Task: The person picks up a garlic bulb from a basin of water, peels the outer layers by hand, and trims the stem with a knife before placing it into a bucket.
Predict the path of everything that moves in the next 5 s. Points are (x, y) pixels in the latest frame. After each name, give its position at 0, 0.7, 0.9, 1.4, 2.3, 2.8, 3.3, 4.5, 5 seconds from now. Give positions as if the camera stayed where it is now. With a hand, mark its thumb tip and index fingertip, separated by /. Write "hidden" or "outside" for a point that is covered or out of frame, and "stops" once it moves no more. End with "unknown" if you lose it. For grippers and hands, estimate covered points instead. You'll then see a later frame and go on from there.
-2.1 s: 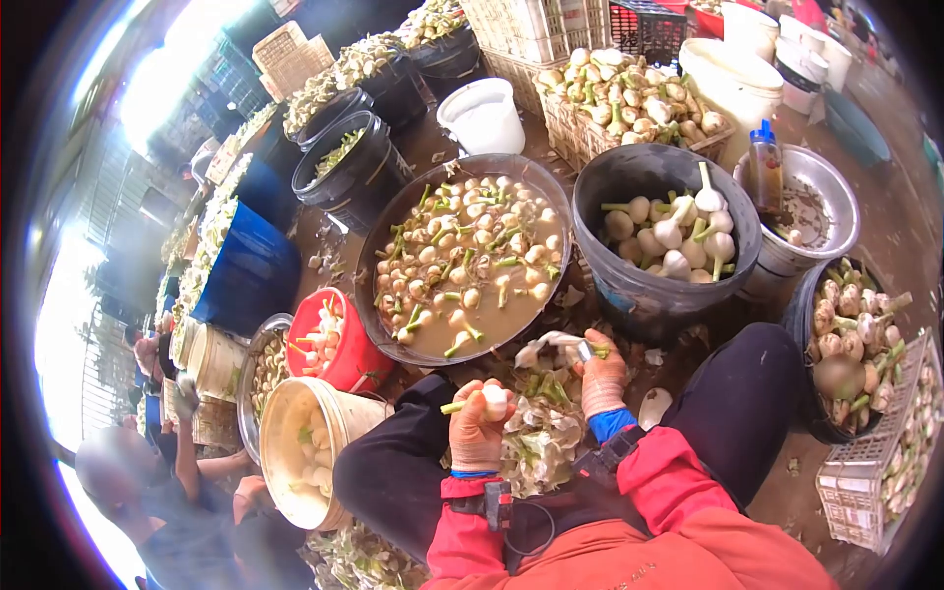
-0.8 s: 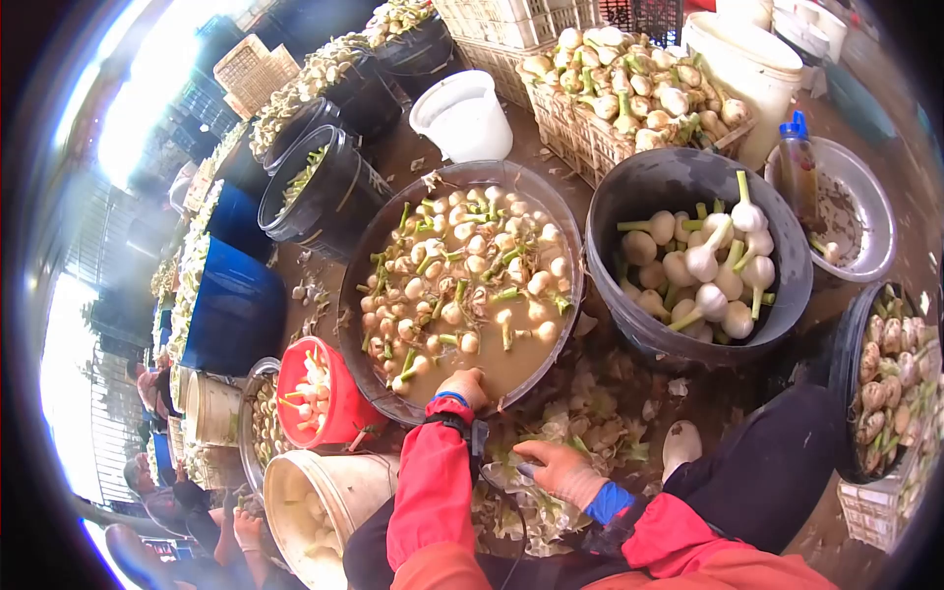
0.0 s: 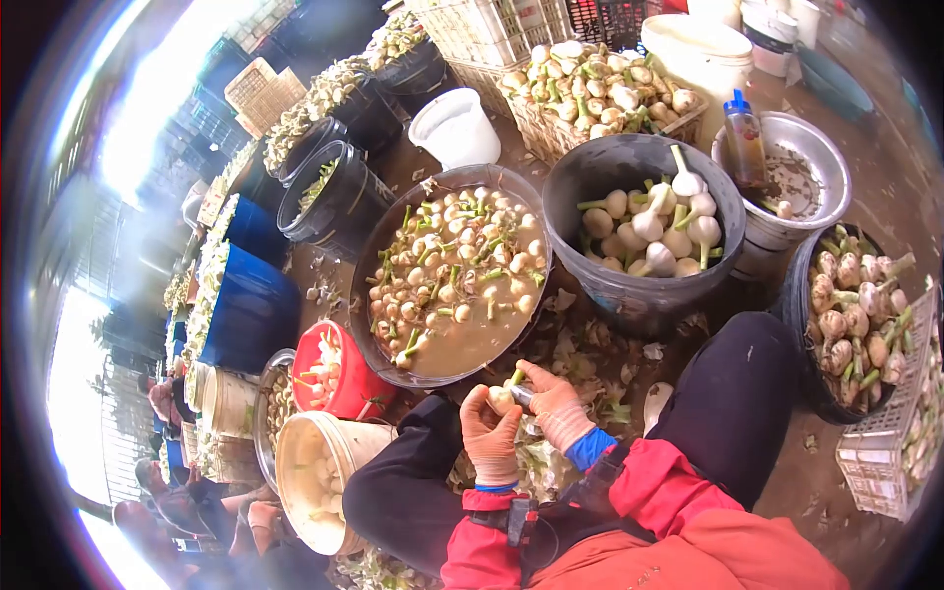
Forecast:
small knife: (522, 394) (518, 393) (523, 391) (507, 410) (519, 407) (522, 403) (510, 417) (514, 408) (509, 419)
garlic bulb with green stem: (500, 397) (490, 401) (499, 402) (484, 405) (496, 409) (468, 414) (486, 417) (374, 422) hidden
garlic bulb with green stem: hidden (411, 363) (411, 363) (411, 363) (411, 363) (411, 363) (411, 363) (411, 363) (432, 348)
left hand: (517, 410)/(486, 389) (462, 403)/(484, 386) (512, 410)/(477, 382) (454, 410)/(479, 391) (502, 413)/(488, 389) (444, 408)/(469, 404) (498, 404)/(478, 410) (363, 435)/(384, 404) (444, 363)/(450, 348)
right hand: (521, 397)/(518, 363) (521, 400)/(507, 367) (519, 395)/(513, 368) (507, 413)/(493, 389) (524, 408)/(508, 374) (518, 405)/(504, 375) (516, 420)/(498, 389) (516, 413)/(502, 400) (506, 420)/(497, 410)

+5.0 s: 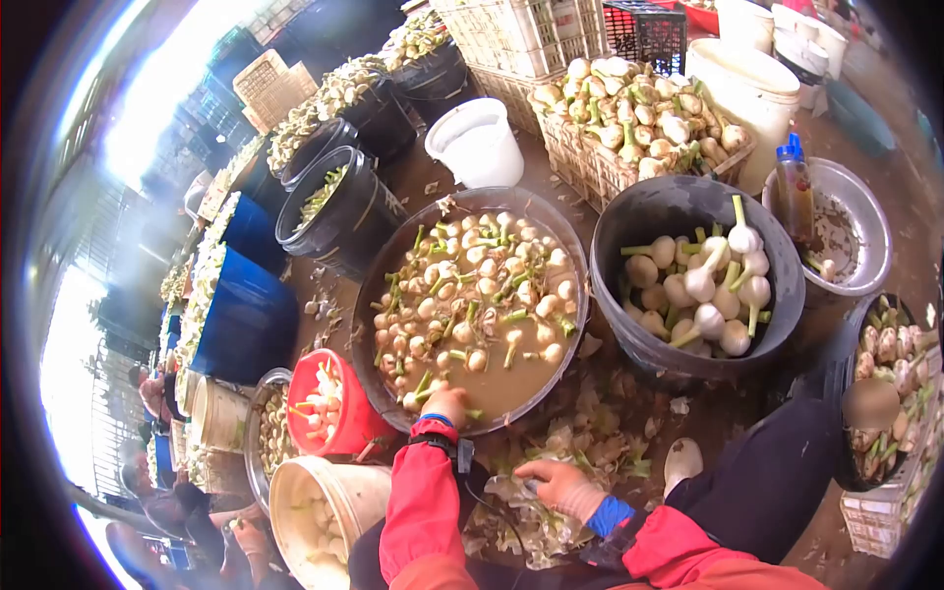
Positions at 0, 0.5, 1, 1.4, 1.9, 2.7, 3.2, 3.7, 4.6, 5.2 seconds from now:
small knife: (533, 484) (541, 462) (548, 480) (555, 473) (558, 477) (552, 477) (534, 507) (617, 418) (556, 473) (553, 481)
garlic bulb with green stem: (450, 404) (484, 407) (529, 486) (535, 486) (536, 489) (513, 487) (497, 486) (487, 492) (523, 489) (534, 498)
left hand: (458, 410)/(464, 393) (493, 420)/(489, 402) (550, 496)/(525, 463) (555, 499)/(525, 464) (540, 502)/(533, 468) (481, 487)/(527, 480) (501, 486)/(492, 466) (449, 488)/(481, 471) (520, 492)/(504, 473) (533, 499)/(518, 489)
right hand: (529, 486)/(519, 474) (536, 461)/(532, 444) (554, 482)/(539, 449) (552, 475)/(542, 450) (552, 479)/(538, 461) (555, 479)/(540, 464) (529, 501)/(515, 478) (603, 417)/(602, 406) (551, 473)/(542, 449) (554, 482)/(541, 457)

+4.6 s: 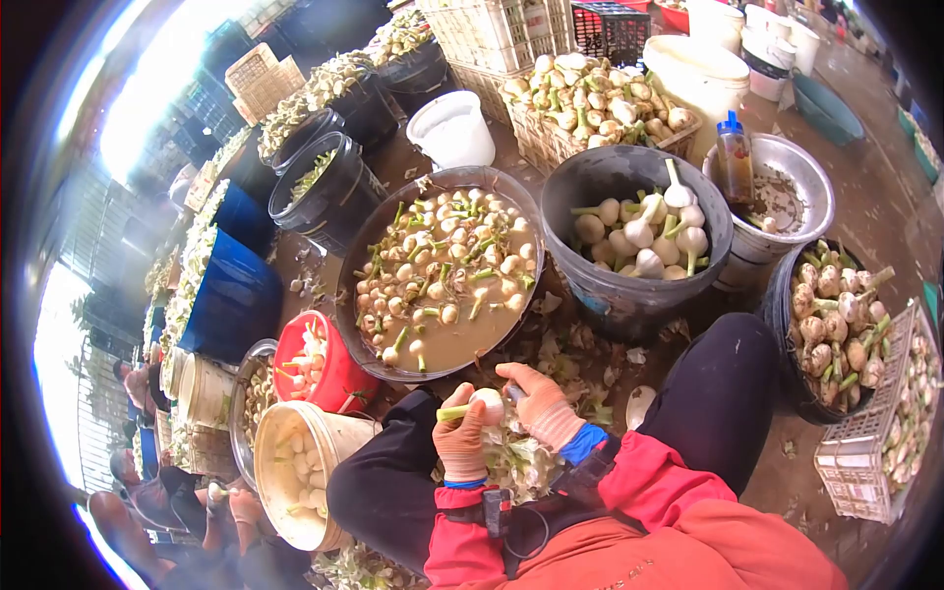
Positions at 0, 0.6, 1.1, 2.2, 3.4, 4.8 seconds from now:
small knife: (515, 391) (512, 399) (537, 367) hidden hidden hidden
garlic bulb with green stem: (485, 406) (496, 412) (426, 408) hidden hidden hidden
garlic bulb with green stem: (417, 347) (417, 347) (417, 347) (417, 347) (485, 400) (481, 417)
left hand: (482, 405)/(468, 390) (494, 411)/(481, 402) (391, 408)/(413, 391) (423, 328)/(437, 351) (528, 410)/(506, 380) (457, 404)/(484, 395)
right hand: (510, 391)/(501, 368) (514, 400)/(500, 375) (538, 368)/(530, 347) (494, 409)/(488, 378) (507, 397)/(514, 385) (539, 378)/(531, 367)

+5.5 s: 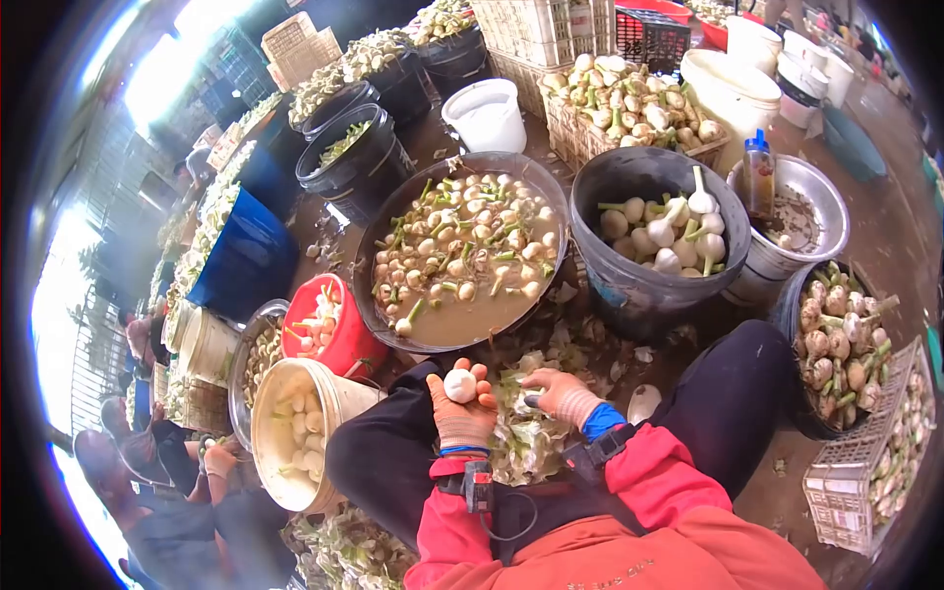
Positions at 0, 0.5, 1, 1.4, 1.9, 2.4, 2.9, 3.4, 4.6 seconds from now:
small knife: (533, 398) (521, 390) (546, 346) (539, 349) (530, 376) (527, 377) (525, 377) (523, 378) (518, 392)
garlic bulb with green stem: (460, 385) (308, 384) hidden hidden hidden hidden hidden hidden hidden
garlic bulb with green stem: (531, 289) (531, 289) (528, 274) (516, 301) (521, 380) (531, 386) (506, 375) (494, 374) (493, 393)
left hand: (427, 374)/(461, 364) (305, 403)/(326, 354) (525, 301)/(530, 288) (517, 304)/(517, 299) (524, 385)/(507, 352) (535, 384)/(521, 358) (478, 375)/(484, 360) (470, 365)/(489, 361) (505, 378)/(499, 374)
right hand: (541, 392)/(529, 381) (517, 389)/(513, 378) (545, 344)/(543, 331) (537, 345)/(537, 332) (524, 372)/(522, 351) (523, 372)/(519, 358) (529, 370)/(521, 350) (524, 382)/(511, 359) (519, 391)/(509, 366)

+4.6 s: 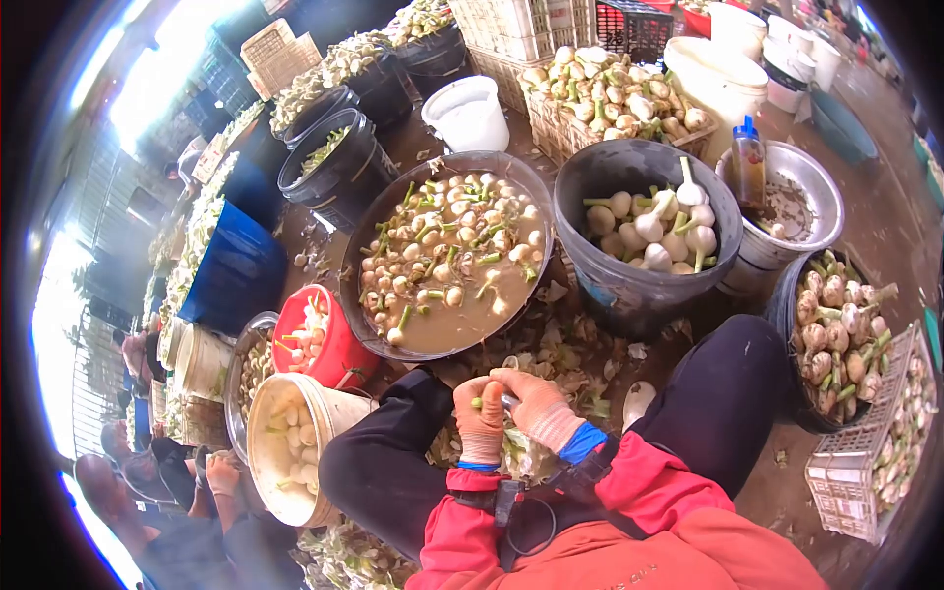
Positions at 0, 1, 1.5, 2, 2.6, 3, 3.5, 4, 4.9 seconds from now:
small knife: (507, 400) (511, 406) (527, 377) (513, 431) (553, 380) (571, 355) (585, 334) (400, 318) hidden
garlic bulb with green stem: (481, 403) (490, 410) (489, 376) (593, 340) (586, 343) (582, 345) (579, 346) (375, 353) hidden
pile of garlic peels: (519, 451) (519, 451) (519, 451) (519, 451) (519, 451) (519, 451) (519, 451) (519, 451) (530, 421)
left hand: (493, 387)/(488, 382) (499, 400)/(492, 373) (449, 382)/(476, 379) (446, 374)/(469, 370) (548, 364)/(527, 343) (498, 359)/(493, 355) (467, 386)/(469, 378) (480, 397)/(485, 387) (286, 425)/(300, 406)
right hand: (508, 399)/(497, 374) (510, 407)/(495, 381) (521, 374)/(511, 346) (521, 436)/(488, 432) (600, 364)/(599, 344) (587, 345)/(587, 331) (581, 334)/(579, 334) (387, 314)/(377, 330) (570, 370)/(559, 359)

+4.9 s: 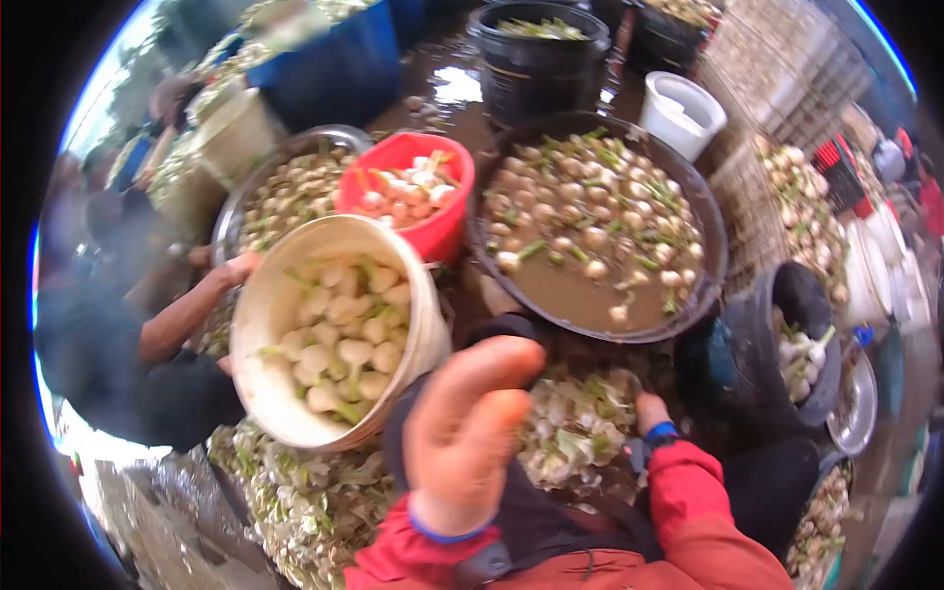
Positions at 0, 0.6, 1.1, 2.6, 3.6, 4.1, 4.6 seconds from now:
small knife: hidden hidden hidden (680, 452) (673, 434) (656, 447) (663, 449)
garlic bulb with short stem: (619, 314) (619, 314) (619, 314) (574, 381) (571, 403) stops
pile of garlic peels: (572, 428) (529, 455) (497, 474) hidden hidden hidden hidden
left hand: (511, 399)/(519, 358) (505, 395)/(525, 332) (517, 397)/(534, 333) (655, 462)/(648, 430) (646, 474)/(648, 445) (642, 469)/(645, 439) (648, 469)/(643, 438)
right hand: (638, 407)/(632, 390) (506, 439)/(502, 438) (500, 438)/(498, 432) (684, 454)/(698, 420) (673, 439)/(672, 407) (658, 445)/(665, 412) (661, 446)/(667, 413)

